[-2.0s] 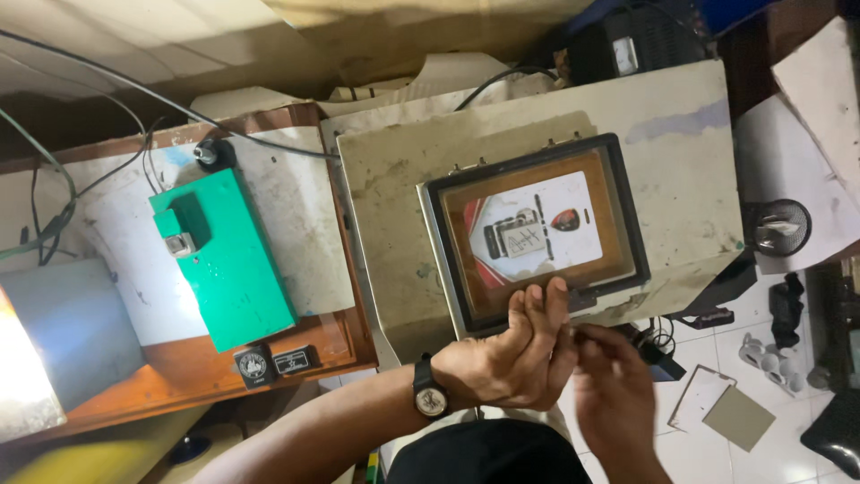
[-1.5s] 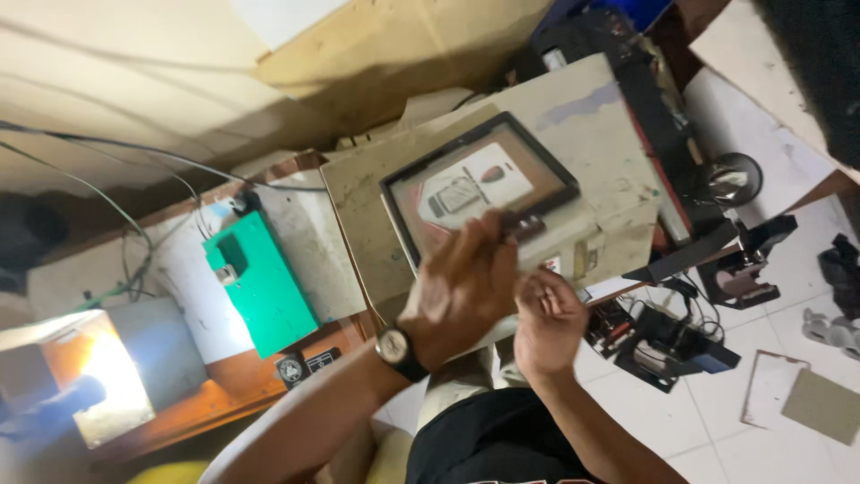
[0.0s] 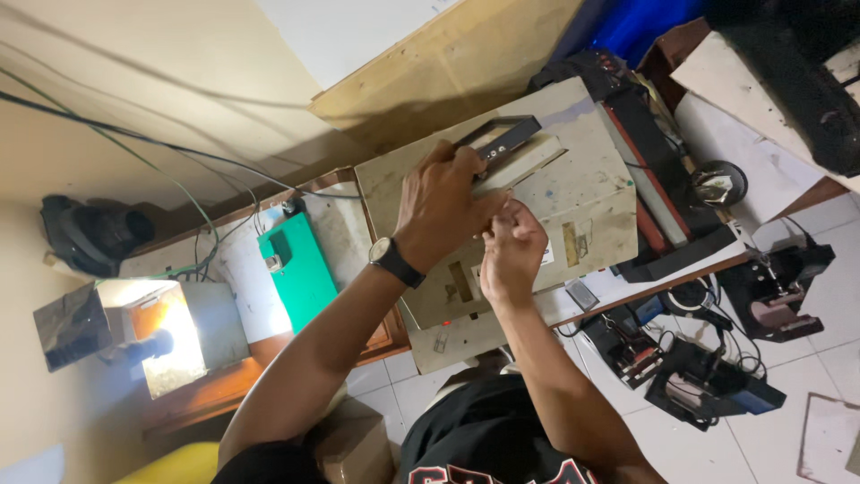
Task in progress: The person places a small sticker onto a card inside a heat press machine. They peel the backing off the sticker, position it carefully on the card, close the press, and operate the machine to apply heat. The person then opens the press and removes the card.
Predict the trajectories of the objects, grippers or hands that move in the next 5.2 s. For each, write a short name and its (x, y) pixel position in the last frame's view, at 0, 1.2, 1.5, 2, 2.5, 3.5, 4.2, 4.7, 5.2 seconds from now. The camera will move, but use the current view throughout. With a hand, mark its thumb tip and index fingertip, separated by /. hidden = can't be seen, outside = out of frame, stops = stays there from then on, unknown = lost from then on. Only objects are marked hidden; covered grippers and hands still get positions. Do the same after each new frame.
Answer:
black-framed glass card clamp with metal back: (494, 152) (470, 180) stops
left hand: (509, 205)/(473, 180) (511, 220)/(501, 211) (483, 221)/(487, 228) (479, 229)/(486, 231) (477, 227)/(485, 233) (483, 228)/(489, 233) stops
right hand: (497, 219)/(489, 216) (521, 221)/(500, 207) (526, 226)/(507, 212) (529, 229)/(509, 211) (531, 226)/(513, 209) (532, 225)/(512, 209) (529, 223)/(509, 205) (536, 228)/(521, 205) (540, 227)/(524, 205)

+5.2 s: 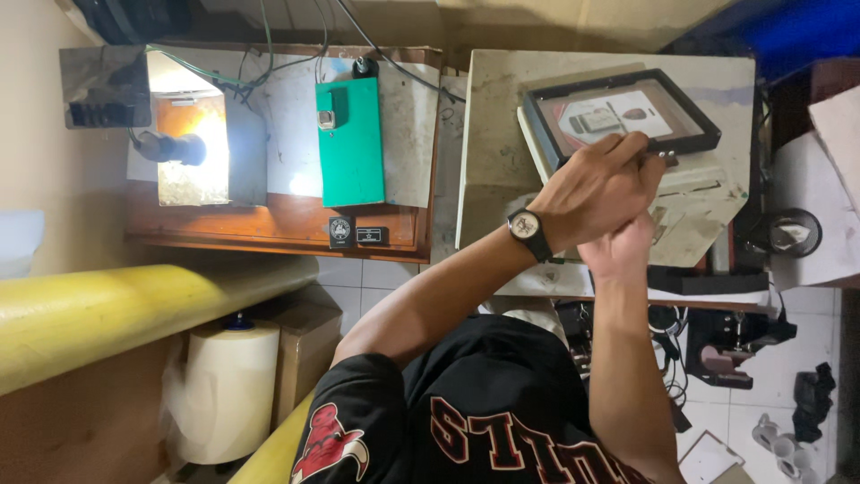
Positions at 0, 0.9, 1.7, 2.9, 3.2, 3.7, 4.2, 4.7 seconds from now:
left hand: (631, 178)/(634, 182) (643, 172)/(635, 177) (629, 170)/(630, 183) (647, 172)/(644, 173) (659, 178)/(653, 149) (641, 186)/(647, 154) stops
right hand: (635, 200)/(631, 171) (632, 194)/(622, 165) (630, 195)/(617, 168) (632, 180)/(611, 158) (643, 175)/(609, 153) (640, 177)/(611, 153) (645, 175)/(622, 153) (640, 184)/(623, 165)

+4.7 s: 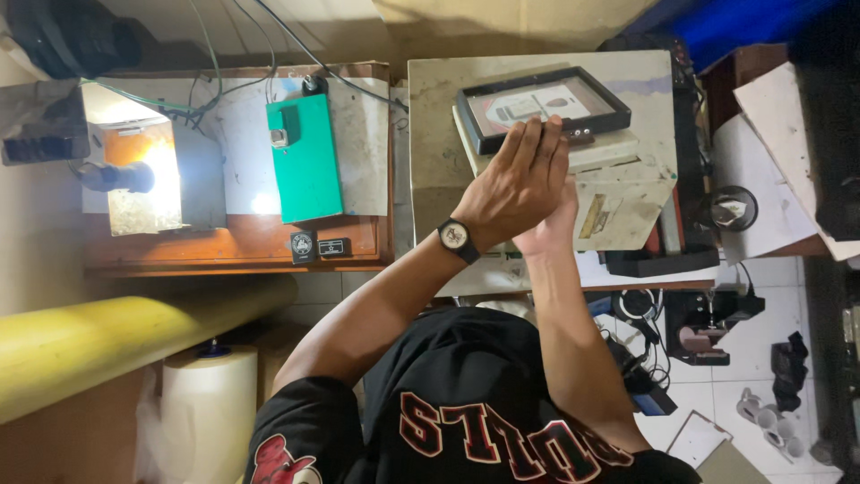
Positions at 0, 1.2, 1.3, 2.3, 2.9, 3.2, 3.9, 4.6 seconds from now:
left hand: (558, 176)/(564, 149) (565, 191)/(566, 159) (564, 189)/(565, 157) (557, 178)/(553, 160) (565, 189)/(550, 147) (546, 165)/(549, 144) (551, 188)/(547, 154) (552, 176)/(543, 150)
right hand: (578, 177)/(561, 161) (561, 170)/(545, 153) (565, 169)/(549, 152) (564, 178)/(550, 154) (552, 183)/(551, 152) (561, 188)/(551, 155) (512, 193)/(535, 154) (552, 186)/(536, 160)

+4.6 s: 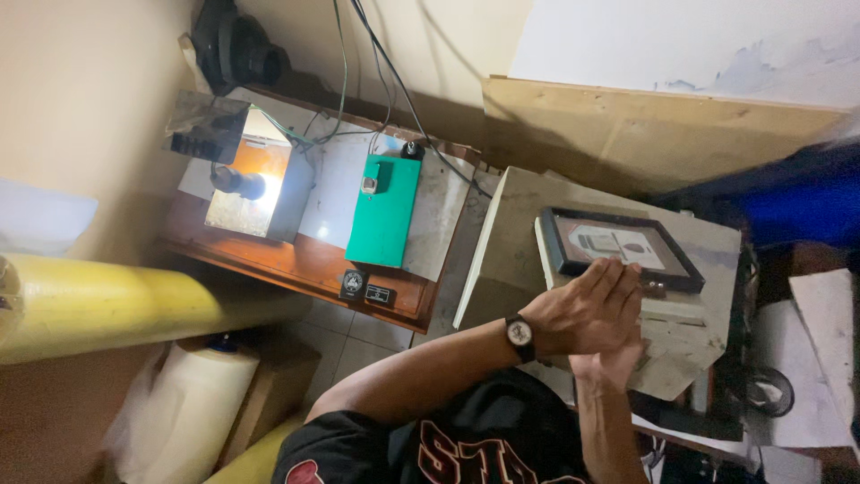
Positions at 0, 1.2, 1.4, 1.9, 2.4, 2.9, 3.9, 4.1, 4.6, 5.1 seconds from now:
black-framed glass card clamp with metal back: (618, 250) (615, 252) (614, 253) (614, 254) (618, 250) (617, 256) (694, 255) (699, 260) (710, 263) (784, 263)
beige hinged machine lid with label: (599, 278) (599, 278) (599, 278) (599, 278) (599, 278) (599, 278) (588, 272) (593, 275) (598, 278) (606, 253)
left hand: (637, 324)/(631, 296) (636, 329)/(637, 297) (632, 331)/(635, 302) (633, 329)/(637, 297) (636, 317)/(636, 296) (637, 316)/(638, 304) (487, 351)/(474, 303) (482, 346)/(476, 310) (469, 339)/(478, 318) (514, 322)/(503, 278)
right hand: (609, 310)/(603, 284) (628, 311)/(615, 294) (631, 316)/(615, 298) (639, 304)/(622, 278) (652, 311)/(632, 283) (657, 315)/(650, 328) (728, 325)/(732, 312) (736, 334)/(747, 303) (755, 336)/(770, 308) (845, 368)/(855, 312)

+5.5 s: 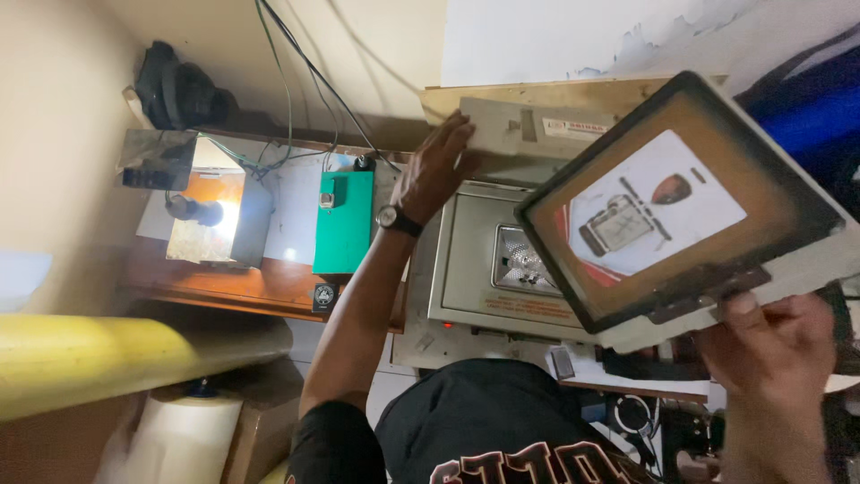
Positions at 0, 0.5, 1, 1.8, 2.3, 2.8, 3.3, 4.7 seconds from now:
black-framed glass card clamp with metal back: (679, 215) (598, 282) (581, 279) (553, 247) (542, 246) (534, 252) (528, 240) (527, 247)
beige hinged machine lid with label: (564, 137) (603, 137) (593, 138) (580, 139) (578, 139) (539, 146) (535, 145) (544, 150)
left hand: (483, 165)/(473, 137) (491, 138)/(478, 118) (493, 150)/(478, 121) (491, 159)/(477, 129) (484, 159)/(470, 126) (482, 178)/(474, 142) (478, 183)/(469, 146) (475, 187)/(468, 152)
right hand: (734, 301)/(755, 293) (618, 278)/(615, 281) (587, 232)/(600, 239) (553, 202)/(551, 214) (536, 196)/(533, 212) (533, 220)/(534, 187) (532, 224)/(527, 200) (532, 220)/(529, 200)

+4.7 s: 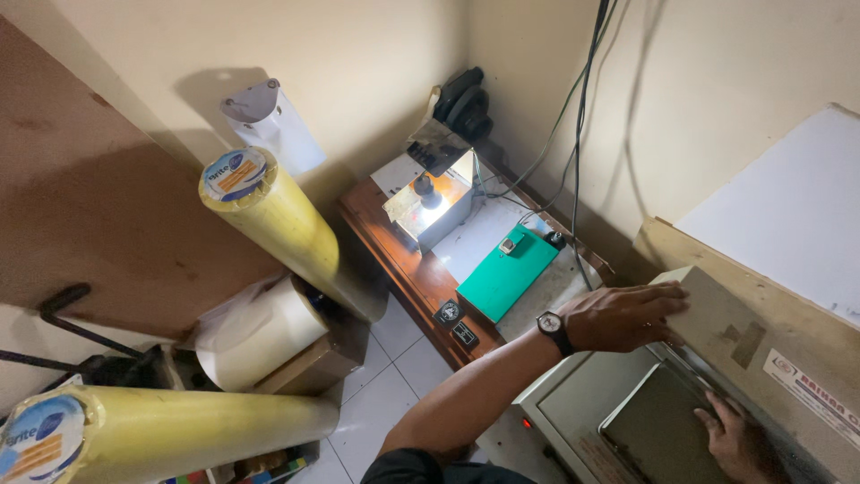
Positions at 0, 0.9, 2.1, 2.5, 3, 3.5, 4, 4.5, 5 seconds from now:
beige hinged machine lid with label: (779, 370) (785, 369) (821, 397) (827, 400) (823, 398) (825, 400) (821, 409) (820, 416) (819, 419)
left hand: (675, 346)/(692, 313) (678, 348)/(692, 310) (691, 334)/(702, 299) (689, 336)/(698, 301) (689, 336)/(699, 301) (691, 338)/(700, 301) (682, 345)/(694, 309) (681, 352)/(686, 313) (680, 356)/(687, 316)
right hand: (691, 410)/(701, 390) (691, 407)/(701, 384) (695, 408)/(700, 386) (693, 408)/(703, 389) (697, 408)/(704, 387) (699, 409)/(705, 387) (702, 420)/(709, 400) (715, 424)/(712, 395) (701, 421)/(713, 397)

